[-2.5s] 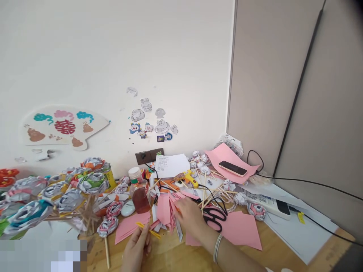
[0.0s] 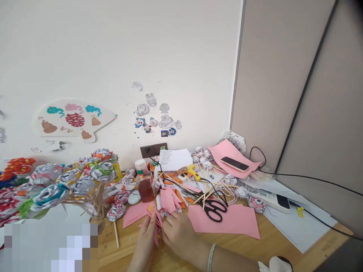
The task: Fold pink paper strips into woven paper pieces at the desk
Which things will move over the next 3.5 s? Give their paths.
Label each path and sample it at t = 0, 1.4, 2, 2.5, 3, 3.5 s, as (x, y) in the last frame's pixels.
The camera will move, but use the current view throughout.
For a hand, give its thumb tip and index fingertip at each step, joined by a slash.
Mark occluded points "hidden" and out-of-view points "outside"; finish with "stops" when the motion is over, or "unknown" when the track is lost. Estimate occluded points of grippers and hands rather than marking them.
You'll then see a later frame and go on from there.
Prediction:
bunch of folded yellow, pink and orange paper strips: (156, 222) (164, 219) (164, 226) (165, 228) (165, 220) (169, 222)
left hand: (160, 213)/(159, 215) (168, 216)/(169, 225) (168, 217)/(171, 223) (169, 217)/(172, 223) unknown
right hand: (164, 228)/(164, 230) (170, 211)/(168, 203) (170, 209)/(172, 210) (168, 212)/(170, 211) (166, 215)/(167, 213) (168, 210)/(170, 210)

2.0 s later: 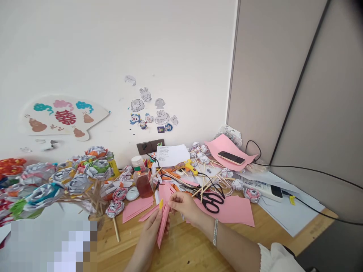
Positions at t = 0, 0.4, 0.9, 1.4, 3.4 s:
bunch of folded yellow, pink and orange paper strips: (163, 219) (164, 221) (164, 213) (168, 215) (158, 211)
right hand: (168, 203)/(170, 204) (167, 206)/(168, 205) (164, 209)/(165, 207) (167, 204)/(169, 204) (165, 207)/(161, 199)

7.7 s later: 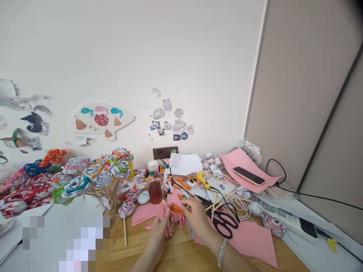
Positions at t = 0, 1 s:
left hand: (171, 208)/(174, 205) (180, 213)/(180, 218)

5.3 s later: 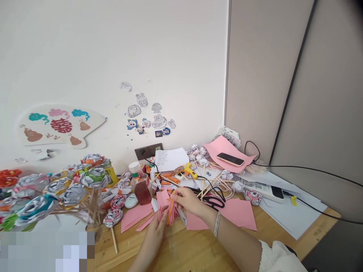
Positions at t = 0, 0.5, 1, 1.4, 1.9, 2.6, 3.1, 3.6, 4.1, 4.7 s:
bunch of folded yellow, pink and orange paper strips: (168, 212) (166, 222) (166, 224) (166, 224) (169, 216) (172, 209) (170, 210) (173, 199) (171, 200) (170, 198)
right hand: (169, 197)/(174, 203) (164, 210)/(167, 213) (165, 211)/(166, 214) (164, 211)/(166, 214) (167, 201)/(170, 206) (168, 200)/(171, 203) (170, 214)/(174, 217) (177, 196)/(178, 188) (175, 204)/(169, 201) (172, 206)/(168, 202)

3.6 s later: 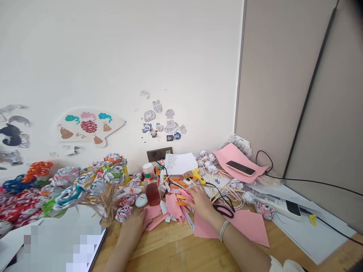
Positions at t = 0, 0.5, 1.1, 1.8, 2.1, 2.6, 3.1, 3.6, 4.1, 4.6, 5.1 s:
stack of flat pink paper strips: (150, 214) (150, 213) (154, 213) (145, 221) stops
pink paper strip: hidden hidden (159, 204) (182, 205) (184, 208) (186, 207) (186, 208) (186, 209) (185, 206) (186, 209) (186, 214)
left hand: (149, 217)/(148, 212) (140, 223)/(144, 222) (148, 207)/(148, 212) (176, 218)/(177, 213) (183, 216)/(182, 219) (182, 216)/(180, 218) (181, 217)/(179, 222) (183, 217)/(179, 224) (182, 217)/(178, 223) (181, 218)/(178, 224) (187, 224)/(181, 230)
right hand: (186, 200)/(186, 192) (183, 208)/(178, 204) (180, 209)/(176, 204) (186, 205)/(182, 200) (185, 206)/(184, 202) (188, 201)/(187, 200) (189, 201)/(187, 201) (188, 201)/(186, 200) (179, 218)/(177, 219) (183, 210)/(184, 217) (186, 206)/(187, 213)

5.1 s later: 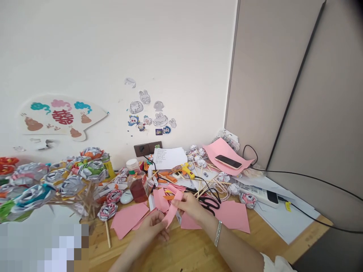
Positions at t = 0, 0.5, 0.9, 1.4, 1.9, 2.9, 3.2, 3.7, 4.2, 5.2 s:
pink paper strip: (172, 209) (169, 222) (168, 225) (165, 230) (169, 218) (170, 220) (167, 230) (166, 221) (166, 221) (170, 227)
left hand: (173, 219)/(167, 224) (175, 218)/(174, 232) (174, 214)/(173, 233) (174, 217)/(172, 227) (178, 225)/(171, 230) (168, 211)/(172, 224) (169, 211)/(175, 219) (171, 212)/(172, 214) (170, 213)/(171, 213) (169, 215)/(170, 216)

